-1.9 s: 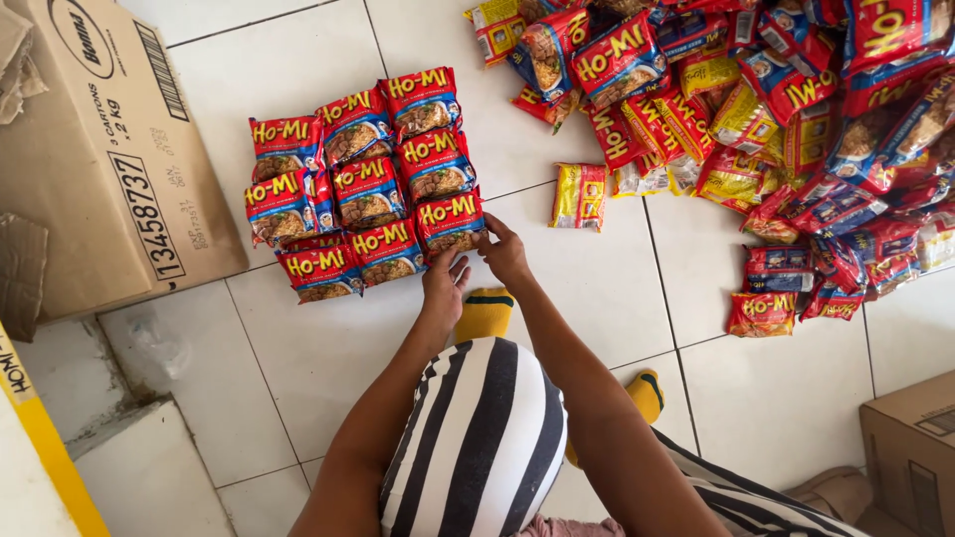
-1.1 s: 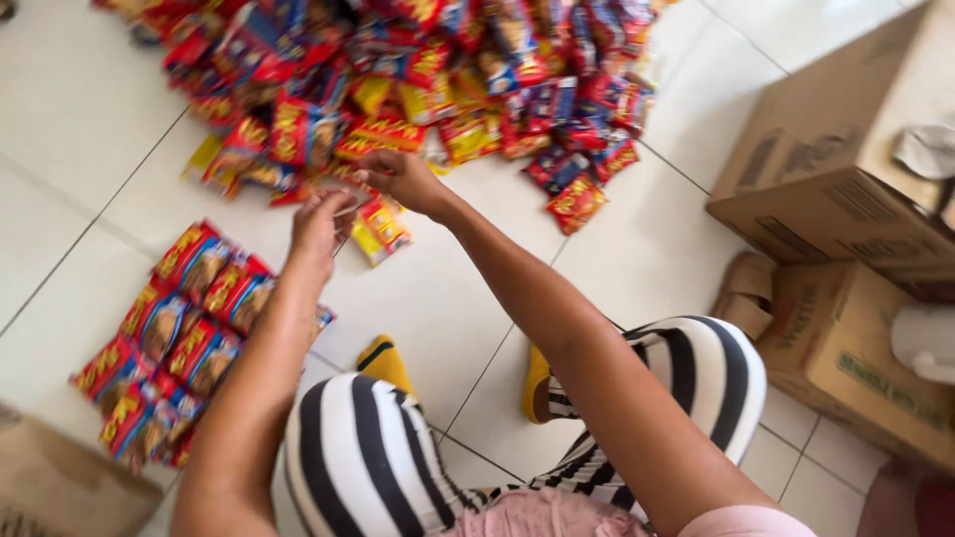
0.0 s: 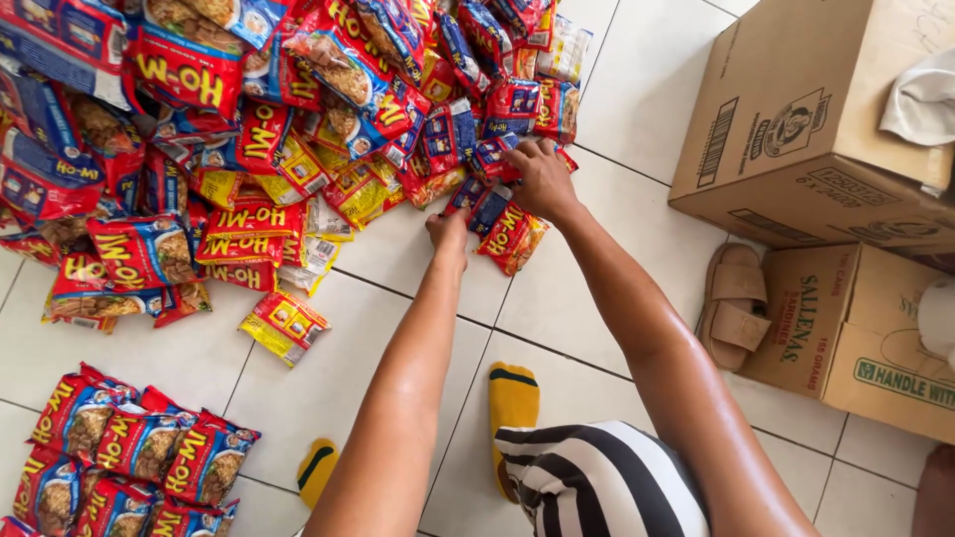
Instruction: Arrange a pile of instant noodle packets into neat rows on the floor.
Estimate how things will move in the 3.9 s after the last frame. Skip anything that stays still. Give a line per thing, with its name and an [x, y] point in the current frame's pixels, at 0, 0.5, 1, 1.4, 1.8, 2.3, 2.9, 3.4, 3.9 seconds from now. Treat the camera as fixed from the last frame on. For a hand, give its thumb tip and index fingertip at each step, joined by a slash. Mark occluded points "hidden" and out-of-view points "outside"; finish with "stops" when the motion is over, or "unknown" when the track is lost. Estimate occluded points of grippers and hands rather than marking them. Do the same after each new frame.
red and blue Ho-Mi noodle packet: [479, 204] [464, 191] [413, 250] [332, 312] [316, 313] [318, 339] [207, 345] [0, 410] hidden
red and blue Ho-Mi noodle packet: [503, 157] [519, 165] [505, 209] [443, 257] [423, 294] [421, 301] [264, 327] [68, 393] outside
left hand: [464, 206]/[446, 210] [465, 206]/[452, 199] [404, 265]/[385, 249] [334, 332]/[331, 293] [323, 328]/[322, 310] [321, 350]/[317, 324] [243, 342]/[263, 301] [87, 371]/[87, 351] outside
right hand: [514, 188]/[503, 157] [518, 174]/[521, 151] [539, 185]/[519, 179] [471, 263]/[465, 213] [444, 302]/[438, 245] [449, 269]/[437, 265] [309, 251]/[295, 257] [106, 327]/[104, 323] [96, 507]/[95, 485]

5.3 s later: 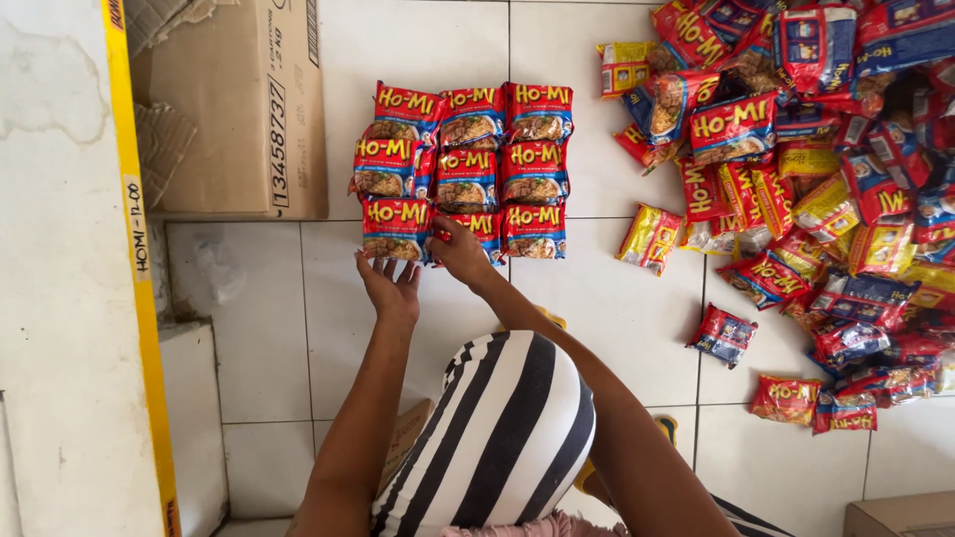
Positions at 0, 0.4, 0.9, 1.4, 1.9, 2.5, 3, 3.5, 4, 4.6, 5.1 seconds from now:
red and blue Ho-Mi noodle packet: [767, 277] [767, 277] [767, 277] [767, 277] [767, 277] [768, 272] [799, 289] [836, 327] [767, 308] [755, 289] [805, 271]
red and blue Ho-Mi noodle packet: [722, 334] [722, 334] [722, 334] [722, 334] [722, 334] [759, 331] [781, 345] [903, 419] [840, 380] [847, 360] [902, 322]
left hand: [357, 255]/[376, 252] [363, 254]/[386, 254] [485, 241]/[501, 245] [812, 201]/[797, 194] [871, 265]/[854, 258] [757, 279]/[738, 255] [796, 287]/[795, 265] [851, 312]/[834, 303] [765, 295]/[755, 291] [744, 279]/[741, 272] [775, 258]/[779, 250]
right hand: [428, 243]/[435, 223] [429, 241]/[439, 218] [526, 216]/[522, 209] [832, 241]/[816, 229] [895, 335]/[887, 326] [741, 364]/[767, 329] [786, 364]/[783, 348] [954, 423]/[906, 400] [845, 392]/[829, 382] [848, 376]/[841, 362] [935, 329]/[925, 323]

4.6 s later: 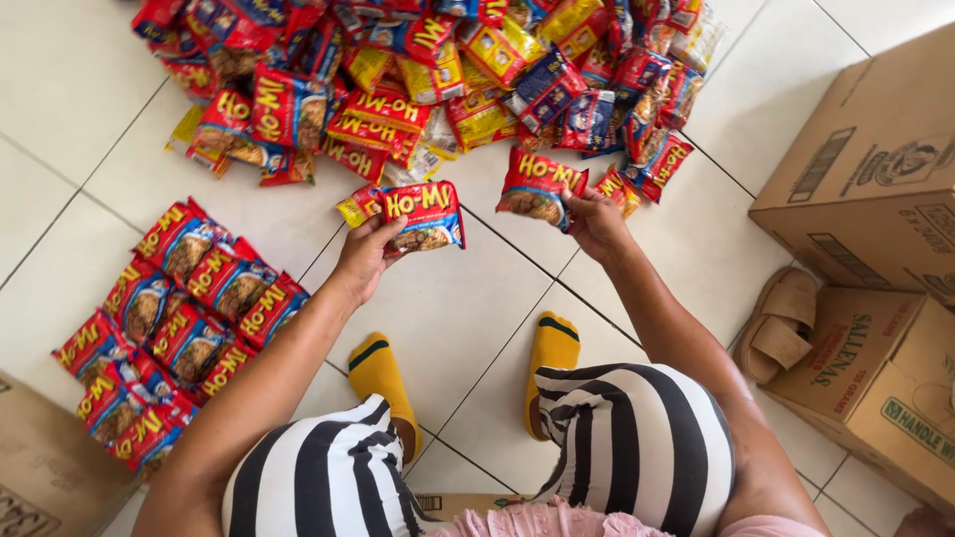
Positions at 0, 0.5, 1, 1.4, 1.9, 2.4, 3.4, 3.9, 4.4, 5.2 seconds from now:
red and blue Ho-Mi noodle packet: [421, 216] [397, 190] [333, 210] hidden hidden hidden hidden hidden hidden hidden
red and blue Ho-Mi noodle packet: [542, 188] [472, 162] [360, 184] [276, 224] [154, 472] [238, 462] [255, 440] [240, 440] stops
left hand: [401, 221]/[404, 213] [375, 200]/[379, 188] [324, 184]/[346, 174] [276, 223]/[291, 213] [182, 488]/[156, 464] [251, 470]/[250, 455] [253, 469]/[269, 451] [268, 378]/[295, 366] [252, 140]/[286, 149] [521, 120]/[515, 125]
right hand: [567, 190]/[556, 184] [513, 134]/[504, 136] [401, 153]/[387, 151] [326, 201]/[311, 195] [217, 422]/[204, 418] [272, 432]/[267, 427] [282, 436]/[276, 410] [296, 335]/[290, 317] [354, 160]/[347, 139] [572, 176]/[562, 166]

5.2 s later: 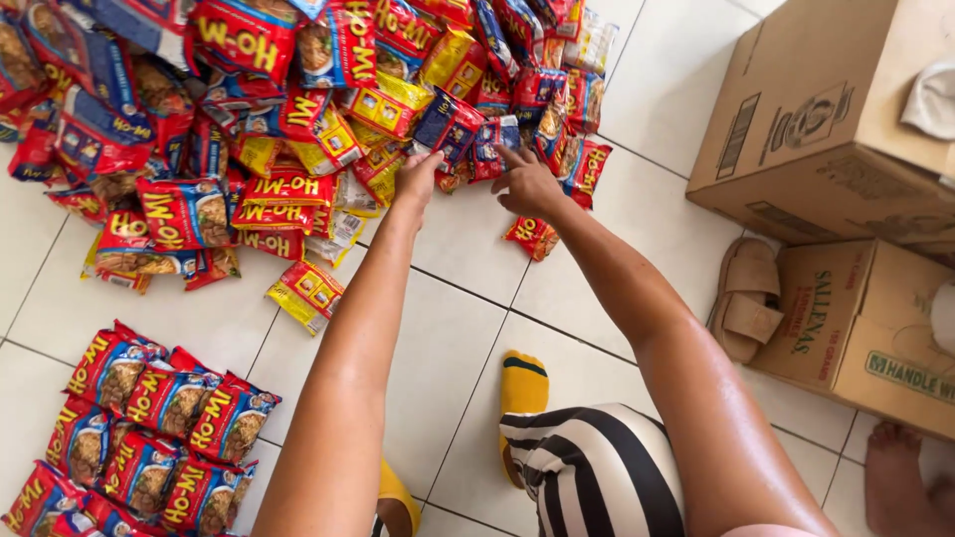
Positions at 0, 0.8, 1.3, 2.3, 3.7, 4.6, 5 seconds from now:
red and blue Ho-Mi noodle packet: [446, 127] [445, 150] [421, 218] [468, 273] [402, 271] hidden hidden
red and blue Ho-Mi noodle packet: [494, 146] [520, 188] [512, 246] [539, 233] [446, 262] outside outside
left hand: [438, 155]/[435, 159] [436, 153]/[421, 156] [413, 215]/[406, 193] [472, 284]/[454, 271] [398, 244]/[417, 236] outside outside
right hand: [503, 202]/[491, 193] [516, 182]/[520, 167] [524, 221]/[523, 206] [548, 252]/[556, 234] [474, 214]/[462, 220] outside [159, 501]/[146, 484]

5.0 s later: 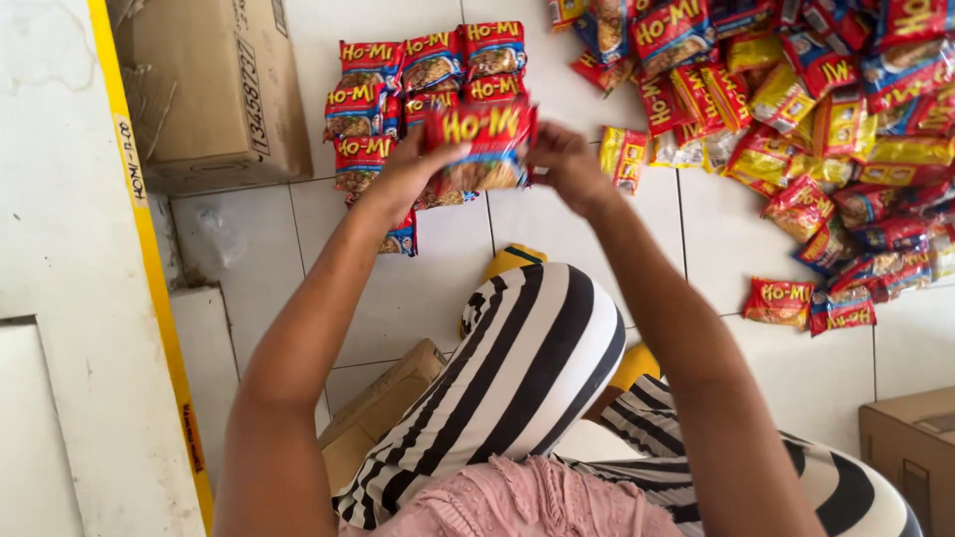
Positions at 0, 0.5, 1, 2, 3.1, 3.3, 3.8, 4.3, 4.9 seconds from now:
red and blue Ho-Mi noodle packet: [480, 145] [396, 228] [377, 222] [368, 223] stops
red and blue Ho-Mi noodle packet: [921, 272] [921, 272] [921, 272] [921, 272] [921, 272] [921, 272] [838, 242] [866, 237] [823, 207]
left hand: [464, 149]/[457, 120] [372, 235]/[374, 227] [352, 224]/[351, 214] [453, 137]/[450, 129] [890, 224]/[869, 223] [858, 252]/[840, 248] [825, 268]/[799, 241] [839, 247]/[853, 220] [804, 180]/[783, 161]
right hand: [521, 152]/[518, 133] [426, 226]/[422, 214] [417, 231]/[412, 208] [523, 163]/[520, 142] [890, 272]/[889, 260] [839, 292]/[841, 288] [774, 300]/[778, 306] [840, 337]/[847, 331] [870, 303]/[843, 292]

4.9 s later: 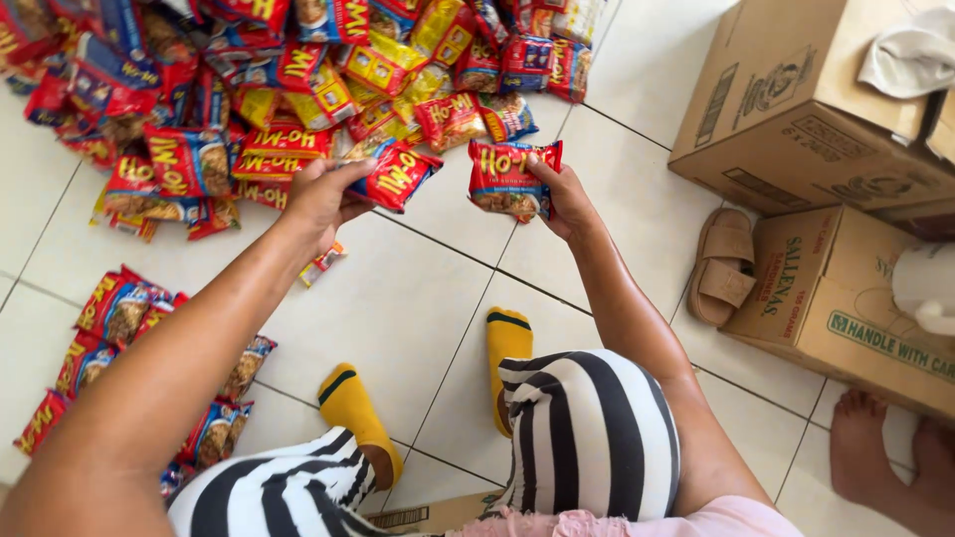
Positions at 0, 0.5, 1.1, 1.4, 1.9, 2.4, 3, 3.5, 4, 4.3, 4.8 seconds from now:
red and blue Ho-Mi noodle packet: [391, 175] [304, 270] [264, 228] [161, 236] [143, 288] hidden hidden hidden hidden hidden hidden
red and blue Ho-Mi noodle packet: [513, 178] [445, 219] [337, 186] [209, 227] [199, 277] [186, 340] [209, 426] [195, 429] [184, 436] [184, 432] [181, 425]
left hand: [368, 167]/[354, 161] [303, 262]/[310, 239] [246, 218]/[248, 210] [176, 224]/[197, 219] [183, 277]/[206, 284] [200, 360]/[218, 343] [233, 439]/[241, 425] [238, 434]/[225, 440] [260, 427]/[245, 432] [269, 425]/[252, 428] [219, 353]/[215, 350]
right hand: [531, 157]/[518, 162] [470, 185]/[462, 194] [360, 154]/[363, 150] [230, 170]/[233, 173] [221, 231]/[229, 225] [212, 291]/[228, 285] [237, 380]/[234, 372] [230, 380]/[221, 362] [221, 392]/[209, 363] [225, 385]/[214, 355] [206, 329]/[202, 311]

